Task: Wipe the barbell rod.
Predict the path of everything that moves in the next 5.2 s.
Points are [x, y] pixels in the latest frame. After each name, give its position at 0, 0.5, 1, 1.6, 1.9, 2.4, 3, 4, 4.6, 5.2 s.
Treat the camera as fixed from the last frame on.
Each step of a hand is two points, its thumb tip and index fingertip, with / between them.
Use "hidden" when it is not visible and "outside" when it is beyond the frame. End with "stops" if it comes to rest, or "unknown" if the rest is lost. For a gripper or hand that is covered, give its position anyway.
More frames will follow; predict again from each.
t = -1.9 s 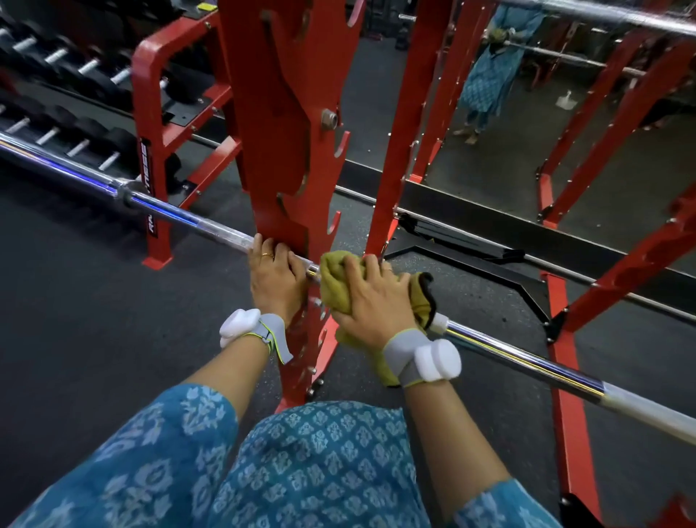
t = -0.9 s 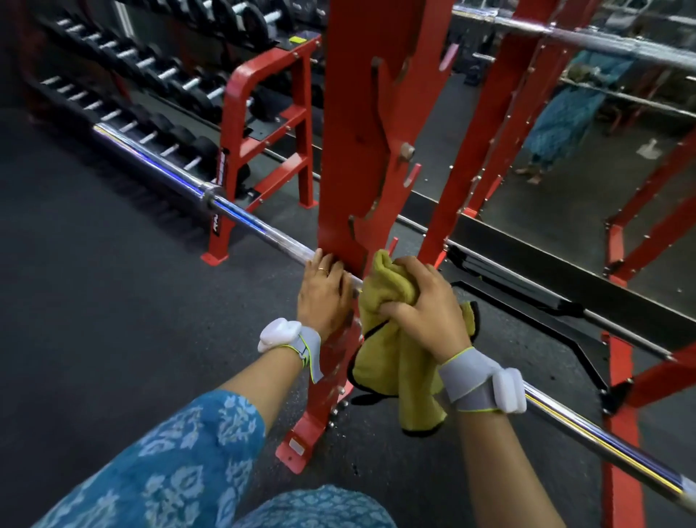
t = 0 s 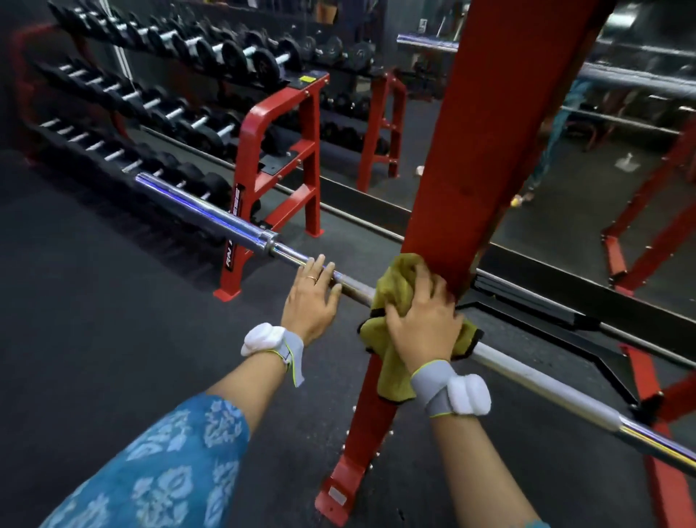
yellow-green cloth with black trim: [408, 324] [373, 318] [368, 318] [360, 312] [358, 317] [352, 313] [347, 311] [330, 301] [333, 301] [328, 294]
left hand: [339, 285]/[331, 272] [318, 286]/[317, 268] [314, 286]/[317, 267] [295, 246]/[295, 238] [281, 233]/[282, 228] [280, 234]/[281, 241] stops
right hand: [385, 307]/[417, 265] [350, 295]/[370, 270] [342, 305]/[361, 271] [337, 295]/[347, 266] [343, 286]/[363, 265] [332, 291]/[349, 268] [320, 319]/[335, 280] [300, 323]/[316, 277] [302, 324]/[308, 281] [299, 317]/[302, 275]

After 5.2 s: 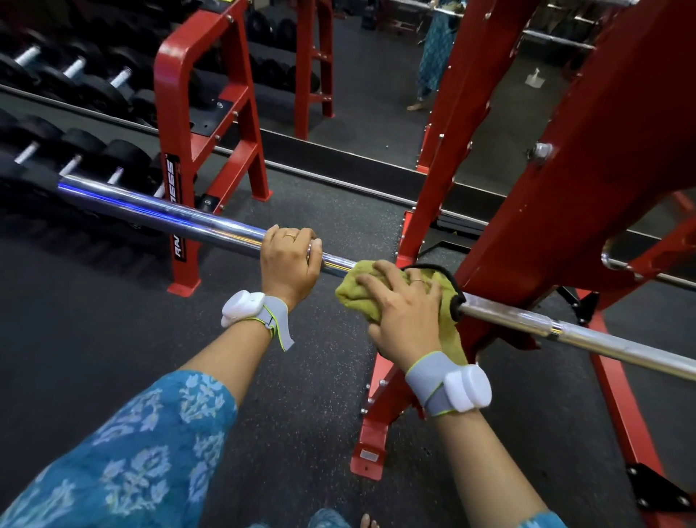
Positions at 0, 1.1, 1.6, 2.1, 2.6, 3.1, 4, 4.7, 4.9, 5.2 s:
yellow-green cloth with black trim: [402, 305] [368, 276] [363, 287] [377, 291] [355, 284] [370, 284] [407, 290] [385, 295] [411, 300] [369, 289]
left hand: [312, 238]/[308, 246] [312, 216]/[306, 241] [312, 219]/[302, 240] [309, 222]/[302, 246] [307, 221]/[299, 248] stops
right hand: [372, 338]/[362, 288] [338, 303]/[327, 259] [336, 315]/[320, 274] [354, 253]/[360, 236] [321, 249]/[335, 235] [347, 239]/[359, 234] [389, 251]/[393, 252] [355, 272]/[371, 240] [382, 276]/[399, 246] [336, 287]/[349, 238]

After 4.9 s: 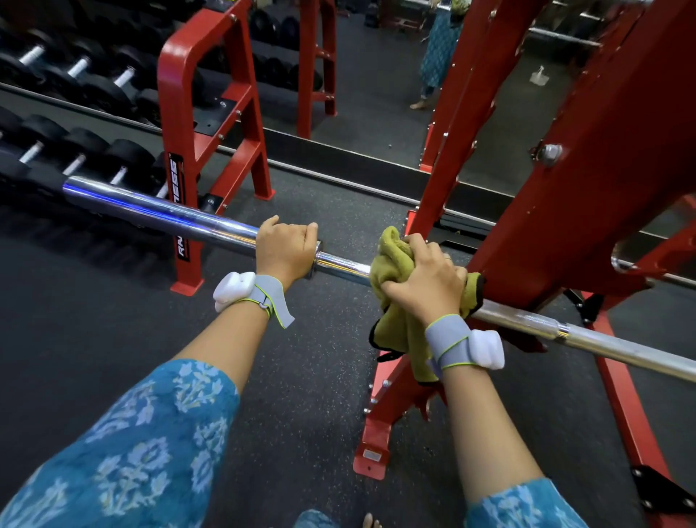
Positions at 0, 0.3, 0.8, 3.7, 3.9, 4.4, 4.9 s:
yellow-green cloth with black trim: [415, 303] [374, 291] [426, 309] [356, 353] [405, 302] [402, 300] [363, 294]
right hand: [386, 279]/[404, 247] [340, 289]/[354, 240] [400, 288]/[423, 251] [403, 317]/[409, 303] [415, 283]/[444, 254] [372, 253]/[389, 248] [325, 283]/[344, 255]

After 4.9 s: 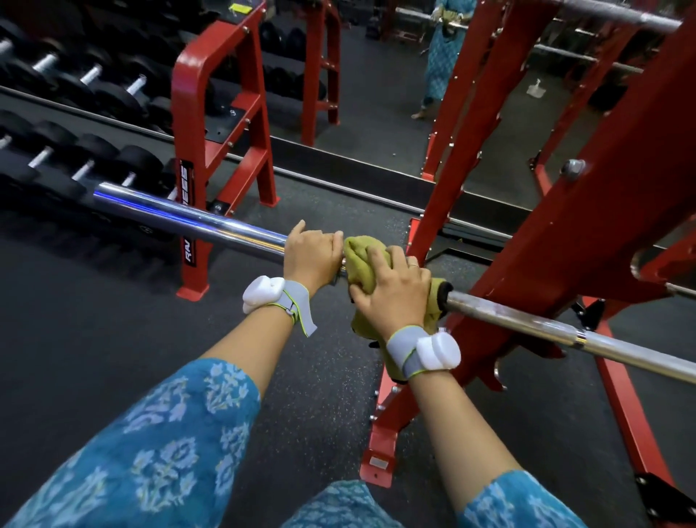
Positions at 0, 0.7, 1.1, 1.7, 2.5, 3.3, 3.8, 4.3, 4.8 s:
yellow-green cloth with black trim: [388, 299] [334, 281] [332, 268] [326, 271] [277, 265] [305, 275] [305, 275] [294, 276] [289, 272]
left hand: [329, 234]/[323, 266] [260, 231]/[260, 217] [235, 201]/[238, 196] [239, 204]/[232, 234] [242, 204]/[236, 232] [241, 204]/[237, 230] [241, 204]/[237, 232] [242, 205]/[237, 232] [230, 197]/[231, 222]
right hand: [352, 288]/[368, 262] [303, 244]/[323, 219] [303, 219]/[319, 222] [294, 231]/[315, 229] [246, 243]/[267, 228] [288, 226]/[309, 227] [281, 233]/[300, 233] [270, 244]/[289, 236] [262, 253]/[278, 230]

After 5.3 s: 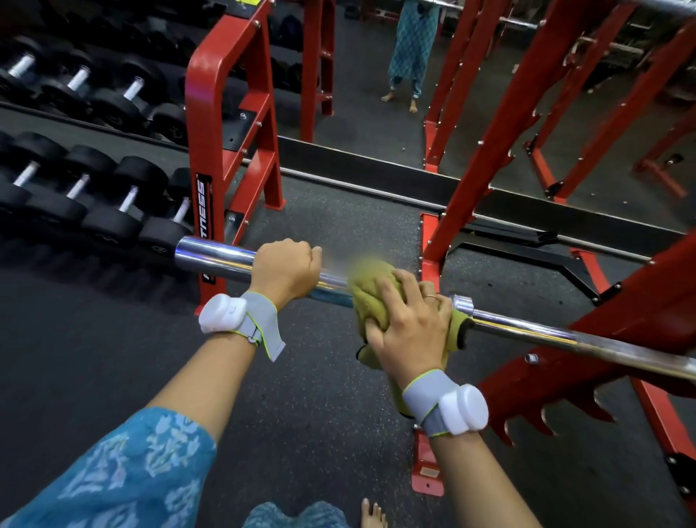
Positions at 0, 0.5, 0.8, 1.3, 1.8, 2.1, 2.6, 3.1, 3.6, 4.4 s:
yellow-green cloth with black trim: [402, 324] [381, 316] [397, 322] [402, 321] [404, 325] [391, 322] [393, 324] [403, 321] [389, 323] [394, 319]
left hand: [317, 239]/[300, 255] [314, 242]/[298, 254] [324, 248]/[303, 281] [329, 249]/[314, 258] [329, 251]/[313, 257] [327, 250]/[312, 257] [334, 246]/[314, 267] [339, 253]/[316, 275] [337, 252]/[318, 256] [345, 239]/[322, 268]
right hand: [369, 314]/[377, 279] [349, 330]/[354, 284] [367, 293]/[383, 262] [372, 289]/[387, 261] [376, 294]/[390, 264] [359, 343]/[368, 294] [363, 342]/[371, 293] [371, 339]/[383, 290] [358, 346]/[363, 296] [365, 271]/[376, 258]

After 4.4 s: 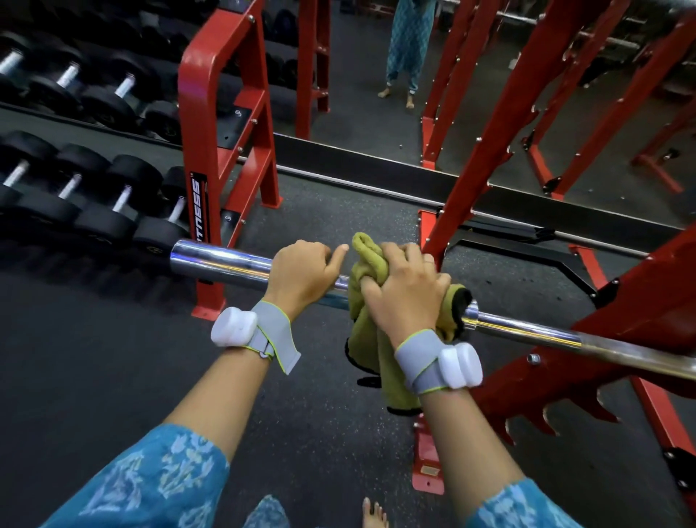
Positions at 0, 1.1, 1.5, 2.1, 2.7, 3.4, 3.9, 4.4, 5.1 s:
yellow-green cloth with black trim: [397, 323] [349, 311] [345, 319] [358, 310] [363, 313] [342, 304] [334, 303] [361, 313] [355, 309]
left hand: [346, 241]/[322, 271] [263, 239]/[252, 270] [261, 244]/[252, 273] [277, 241]/[252, 255] [262, 247]/[250, 270] [263, 246]/[254, 264] [264, 247]/[253, 267] [284, 234]/[267, 243] [272, 251]/[256, 269]
right hand: [366, 274]/[377, 260] [318, 255]/[335, 242] [317, 276]/[330, 252] [330, 264]/[340, 251] [346, 252]/[361, 249] [316, 251]/[329, 247] [309, 248]/[325, 244] [344, 262]/[358, 252] [333, 256]/[350, 245]

